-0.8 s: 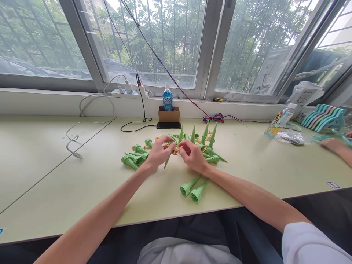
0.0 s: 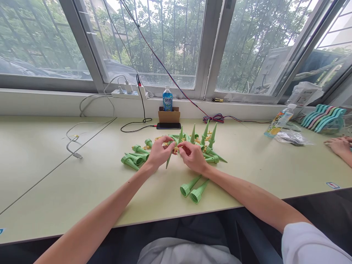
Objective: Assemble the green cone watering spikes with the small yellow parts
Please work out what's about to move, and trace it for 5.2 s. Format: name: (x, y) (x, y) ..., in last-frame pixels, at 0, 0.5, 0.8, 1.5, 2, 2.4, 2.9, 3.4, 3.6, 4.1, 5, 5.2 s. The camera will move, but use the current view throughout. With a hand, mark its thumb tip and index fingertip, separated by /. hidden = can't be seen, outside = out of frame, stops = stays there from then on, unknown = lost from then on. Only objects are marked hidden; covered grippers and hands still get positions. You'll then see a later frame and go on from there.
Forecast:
left hand: (177, 143)/(175, 143) (177, 143)/(175, 143) (178, 143)/(175, 143) (178, 143)/(175, 143) (177, 143)/(175, 143) (178, 143)/(175, 143) (177, 142)/(174, 142) (179, 146)/(176, 141) (179, 147)/(176, 143) (177, 149)/(175, 144) (177, 149)/(175, 144) (178, 152)/(179, 146)
right hand: (180, 149)/(177, 150) (178, 149)/(178, 150) (178, 146)/(181, 154) (178, 147)/(182, 157) (177, 147)/(179, 154) (178, 146)/(179, 153) (177, 148)/(178, 151) (178, 147)/(180, 150) (180, 146)/(182, 154) (179, 148)/(181, 158) (179, 150)/(179, 156) (181, 147)/(183, 158)

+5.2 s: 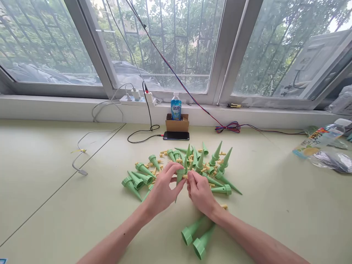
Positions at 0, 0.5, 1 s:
green cone watering spike: (179, 183) (174, 192) (172, 195)
small yellow valve part: (185, 177) (180, 183) (177, 186)
left hand: (185, 180)/(186, 172) (174, 139)/(175, 135) (181, 139)/(179, 127)
right hand: (189, 172)/(191, 186) (182, 179)/(188, 191) (179, 182)/(187, 193)

